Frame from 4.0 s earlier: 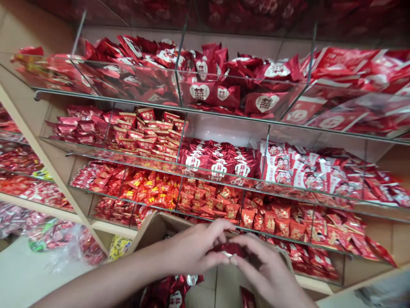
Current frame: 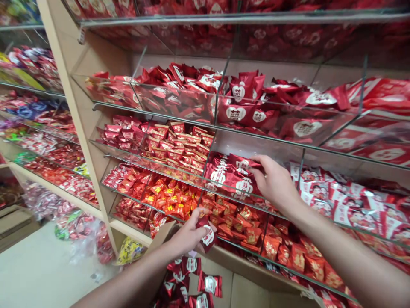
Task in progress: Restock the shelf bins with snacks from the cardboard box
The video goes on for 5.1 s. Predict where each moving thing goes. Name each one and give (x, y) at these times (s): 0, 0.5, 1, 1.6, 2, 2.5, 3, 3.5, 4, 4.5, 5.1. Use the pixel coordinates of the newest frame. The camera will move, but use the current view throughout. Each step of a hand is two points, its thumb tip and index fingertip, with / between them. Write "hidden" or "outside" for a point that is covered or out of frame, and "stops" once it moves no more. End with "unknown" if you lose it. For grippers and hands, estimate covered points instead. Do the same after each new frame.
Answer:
dark red snack packet with white emblem: (245, 166) (226, 151) stops
dark red snack packet with white emblem: (206, 234) (201, 240) (200, 238) (210, 225) (224, 235) (241, 148) (233, 148) (234, 149) (235, 146) (234, 148) hidden
left hand: (211, 228)/(208, 214) (205, 231)/(204, 223) (207, 229)/(205, 223) (207, 209)/(214, 208) (232, 231)/(235, 227) (200, 220)/(203, 222) (199, 225)/(203, 227) (199, 226)/(203, 229) (199, 226)/(204, 228) (200, 226)/(205, 227) (197, 226)/(204, 224)
right hand: (253, 168)/(249, 160) (230, 150)/(228, 149) (229, 151)/(230, 149) (226, 228)/(228, 218) (233, 242)/(230, 241) (233, 146)/(236, 146) (229, 150)/(227, 149) (228, 152)/(231, 151) (229, 147)/(233, 148) (231, 151)/(232, 149) (235, 150)/(234, 152)

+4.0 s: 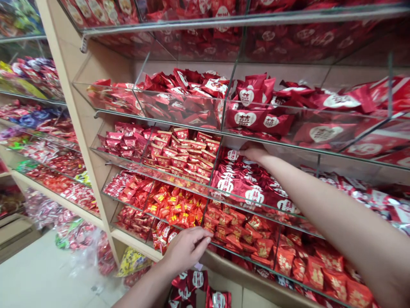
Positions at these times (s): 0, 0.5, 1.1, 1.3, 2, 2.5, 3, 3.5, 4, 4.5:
dark red snack packet with white emblem: hidden hidden hidden hidden hidden (274, 264) (273, 269) (261, 281) (261, 167) (251, 160)
dark red snack packet with white emblem: hidden hidden hidden hidden hidden (258, 295) (242, 284) (233, 295) (219, 253) (221, 263)
left hand: (208, 240)/(212, 242) (208, 240)/(213, 241) (205, 240)/(212, 237) (203, 241)/(211, 227) (238, 297)/(264, 303) (275, 284)/(269, 248) (266, 257)/(267, 259) (258, 255)/(261, 271) (233, 223)/(236, 234) (239, 238)/(236, 253)
right hand: (236, 152)/(239, 153) (238, 156)/(238, 154) (243, 157)/(242, 158) (239, 285)/(235, 292) unknown

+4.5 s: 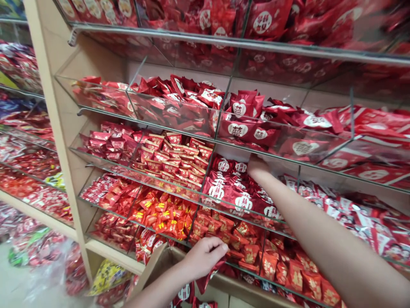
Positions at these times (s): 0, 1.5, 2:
dark red snack packet with white emblem: (210, 273) (240, 275) (240, 266)
left hand: (229, 245)/(225, 261) (234, 245)/(245, 259) (246, 271)/(242, 251)
right hand: (251, 163)/(249, 160) (252, 287)/(250, 275) (246, 285)/(251, 264)

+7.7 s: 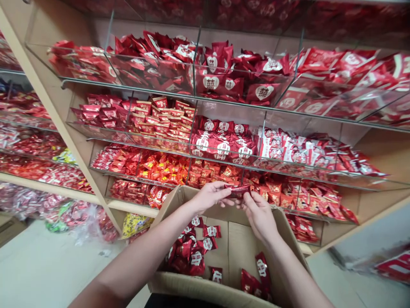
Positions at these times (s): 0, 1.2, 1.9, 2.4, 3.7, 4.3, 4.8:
dark red snack packet with white emblem: (238, 191) (234, 203) (234, 185) (232, 123) (230, 126) (232, 124) hidden
left hand: (232, 191)/(235, 191) (238, 208)/(236, 183) (224, 186)/(223, 170) (211, 190)/(215, 184) (214, 204)/(219, 204) (214, 211)/(219, 209) unknown
right hand: (245, 195)/(240, 194) (238, 203)/(237, 197) (241, 189)/(242, 183) (227, 127)/(230, 123) (227, 127)/(227, 126) (228, 123)/(231, 120) (216, 229)/(209, 229)

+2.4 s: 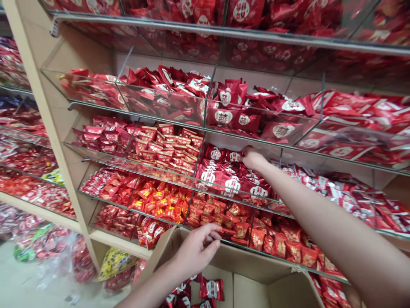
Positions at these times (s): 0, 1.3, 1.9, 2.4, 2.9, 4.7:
left hand: (219, 242)/(223, 232) (221, 261)/(228, 260) (220, 270)/(228, 266) unknown
right hand: (238, 158)/(241, 153) (238, 157)/(237, 155) (239, 153)/(242, 149) (220, 291)/(211, 287) (223, 301)/(217, 288) (248, 155)/(251, 154)

